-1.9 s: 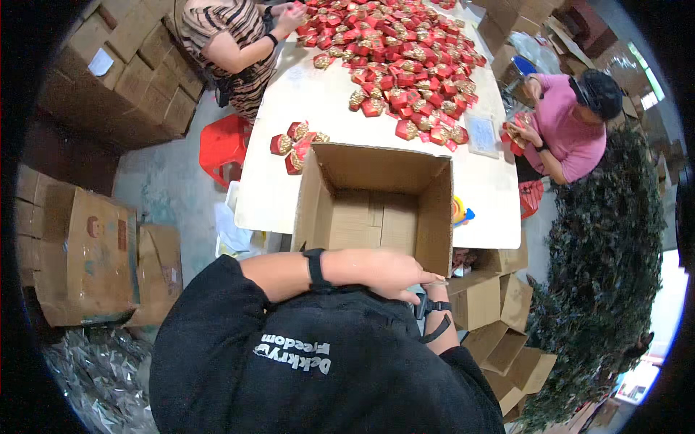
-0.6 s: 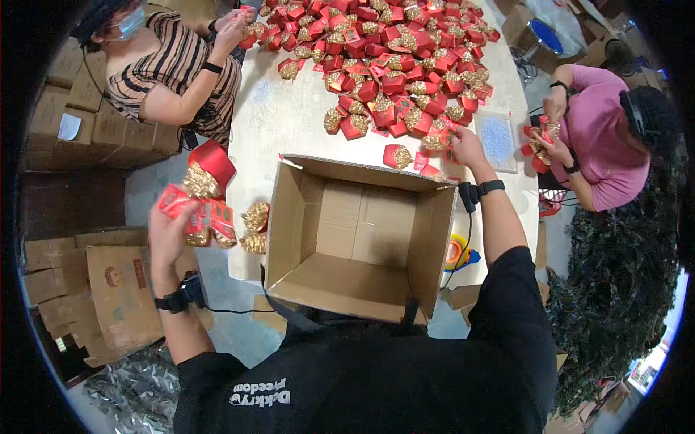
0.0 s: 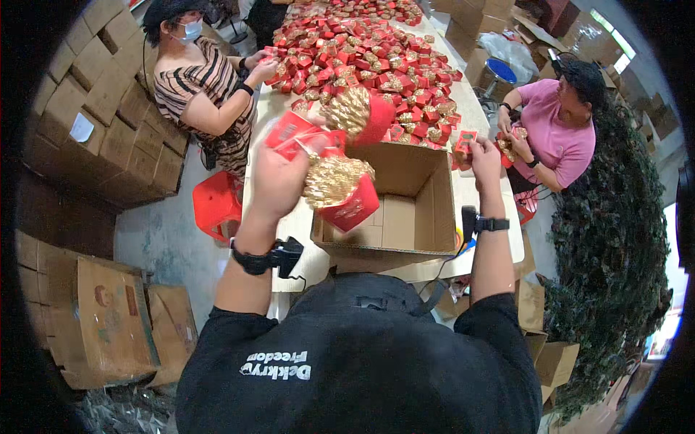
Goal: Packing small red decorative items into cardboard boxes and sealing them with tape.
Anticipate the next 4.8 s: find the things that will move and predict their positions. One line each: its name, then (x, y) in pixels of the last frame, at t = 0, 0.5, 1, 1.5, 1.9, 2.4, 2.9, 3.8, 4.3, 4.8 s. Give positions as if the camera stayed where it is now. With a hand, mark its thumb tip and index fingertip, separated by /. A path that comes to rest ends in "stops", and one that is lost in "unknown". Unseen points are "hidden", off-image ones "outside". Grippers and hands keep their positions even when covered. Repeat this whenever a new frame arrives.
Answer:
bunch of red and gold ornaments: (337, 157) (353, 202) (343, 201) (346, 197) (333, 196) (350, 221) stops
red and gold ornament with tag: (462, 155) (424, 195) (416, 170) (411, 160) (414, 163) (423, 163) (424, 159) (429, 162) stops
left hand: (323, 139)/(321, 125) (355, 197)/(349, 187) (338, 181)/(333, 172) (322, 172)/(338, 163) (324, 172)/(332, 157) (340, 217)/(337, 213) (352, 231)/(346, 225) stops
right hand: (471, 142)/(470, 141) (440, 200)/(444, 194) (444, 190)/(448, 185) (445, 184)/(448, 179) (445, 186)/(447, 182) stops

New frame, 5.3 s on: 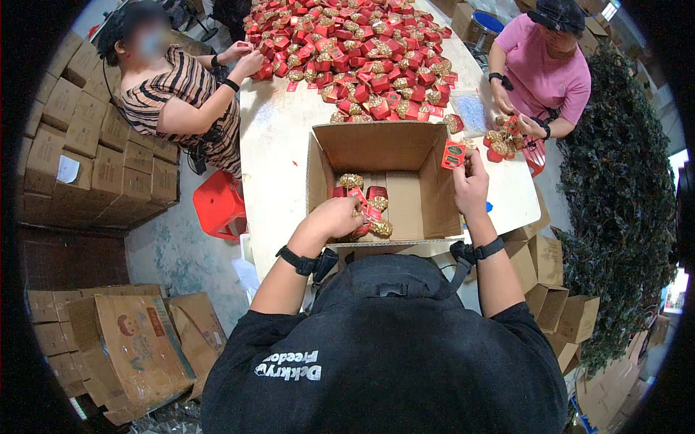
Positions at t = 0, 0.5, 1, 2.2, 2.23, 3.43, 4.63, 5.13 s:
open cardboard box: (383, 184) (383, 184) (383, 184) (383, 187) (382, 188) (312, 194) (320, 180) (335, 163)
red and gold ornament with tag: (457, 151) (456, 147) (461, 160) (473, 186) (473, 186) (459, 195) (433, 178) (446, 127)
right hand: (458, 165)/(456, 157) (455, 161)/(456, 156) (468, 160)/(472, 153) (513, 153)/(512, 160) (514, 154)/(512, 160) (497, 166)/(494, 169) (465, 149)/(460, 149) (492, 118)/(488, 132)

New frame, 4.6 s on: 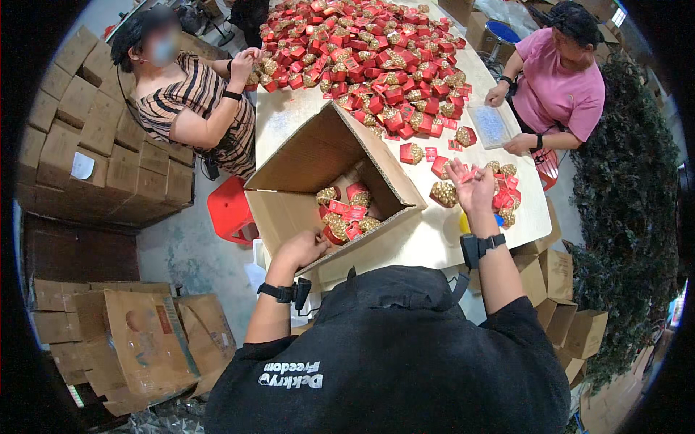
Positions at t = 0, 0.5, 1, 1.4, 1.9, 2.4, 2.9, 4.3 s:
open cardboard box: (331, 195) (346, 181) (351, 180) (376, 190) (368, 219) stops
red and gold ornament with tag: (443, 194) (459, 142) (460, 129) stops
bunch of red and gold ornaments: (503, 193) (503, 193) (502, 169) (495, 182) (492, 194) (509, 168) (433, 274) (413, 221)
left hand: (327, 245)/(320, 240) (339, 243)/(330, 241) (327, 245)/(324, 242) (371, 262)/(366, 251) (378, 264)/(380, 253) (387, 274)/(391, 263) (394, 273)/(394, 257) (393, 273)/(391, 253)
right hand: (477, 165)/(472, 165) (506, 133)/(501, 146) (480, 196)/(492, 196) (487, 200)/(497, 199) (516, 187)/(518, 194) (551, 148)/(553, 153) (580, 108)/(575, 100) (445, 194)/(442, 189)

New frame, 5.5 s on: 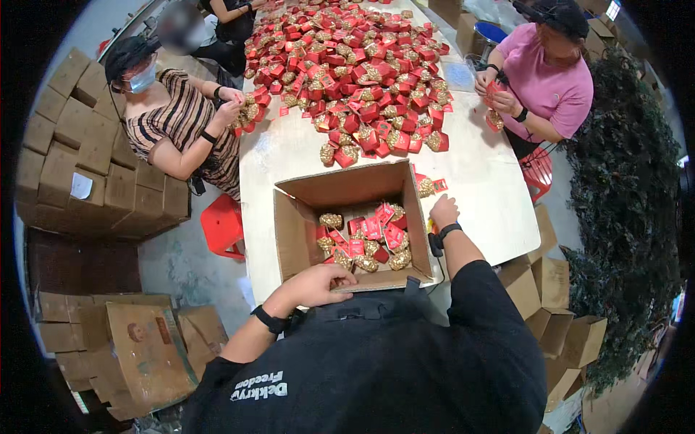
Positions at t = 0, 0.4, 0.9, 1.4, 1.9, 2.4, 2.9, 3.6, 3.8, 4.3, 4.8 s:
yellow tape roll in blue and orange dispenser: (433, 226) (436, 241) (439, 257) (442, 272) (441, 274) (442, 270) (439, 260) (449, 251) (446, 253) (447, 262) (448, 263)
right hand: (437, 207)/(442, 201) (441, 219)/(446, 215) (446, 237)/(446, 239) (439, 238)/(443, 240) (448, 245)/(448, 245) (445, 243)/(447, 243) (449, 246)/(452, 245) (449, 227)/(451, 223) (445, 234)/(444, 228) (442, 246)/(443, 239) (443, 252)/(449, 239)

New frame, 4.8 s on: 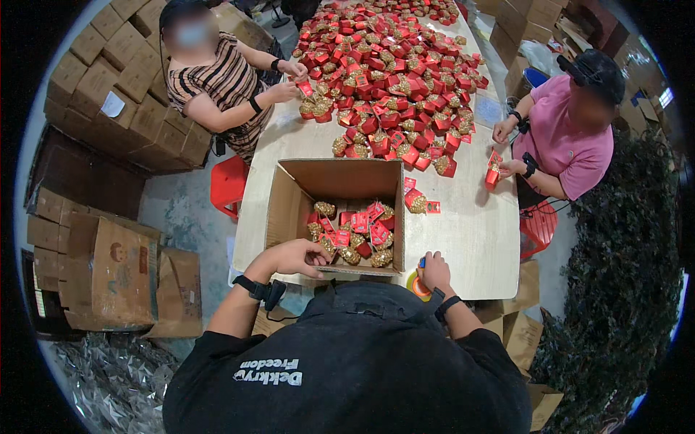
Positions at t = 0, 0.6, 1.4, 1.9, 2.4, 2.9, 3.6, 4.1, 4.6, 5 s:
open cardboard box: (337, 218) (330, 225) (280, 220) (281, 222) (270, 214) stops
yellow tape roll in blue and orange dispenser: (420, 282) (424, 279) (438, 275) (439, 275) (435, 289) (434, 292) (432, 293) (431, 287) stops
red and gold ornament with tag: (492, 176) (492, 176) (492, 176) (492, 176) (492, 176) (492, 176) (492, 176) (492, 176) (492, 176) (503, 156)
left hand: (320, 279)/(328, 262) (319, 296)/(326, 278) (291, 257)/(285, 261) (280, 262)/(276, 257) (238, 266)/(243, 258) (236, 264)/(241, 257) (235, 265)/(240, 258) (233, 265)/(238, 256) stops
right hand: (419, 270)/(428, 260) (431, 264)/(436, 259) (451, 261)/(455, 260) (452, 262)/(456, 263) (443, 267)/(443, 268) (443, 269)/(442, 272) (442, 273)/(441, 274) (439, 256)/(444, 258) (497, 155)/(487, 159) (488, 167)/(484, 164)

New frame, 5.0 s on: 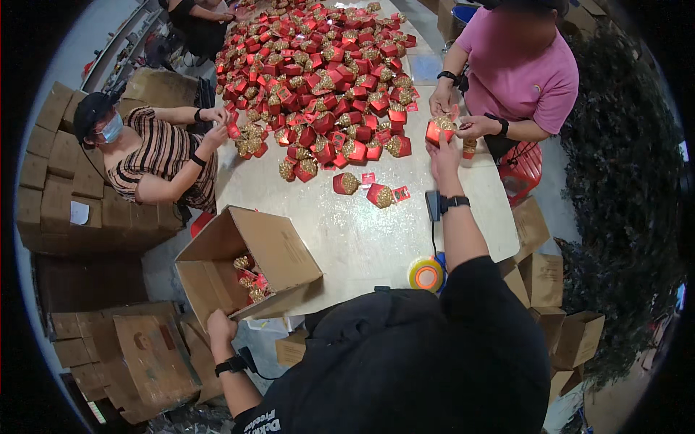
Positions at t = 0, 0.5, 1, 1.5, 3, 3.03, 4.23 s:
red and gold ornament with tag: (440, 131) (359, 234) (383, 274) (369, 280) (359, 286) (360, 285) (393, 301)
left hand: (233, 320)/(233, 312) (286, 299)/(285, 279) (345, 277)/(351, 264) (327, 290)/(329, 266) (333, 280)/(341, 279) (336, 282)/(343, 281) (360, 331)/(349, 327)
right hand: (442, 131)/(438, 130) (400, 215)/(384, 197) (415, 260)/(379, 243) (403, 260)/(370, 244) (382, 266)/(367, 256) (380, 268)/(368, 258) (382, 325)/(369, 295)

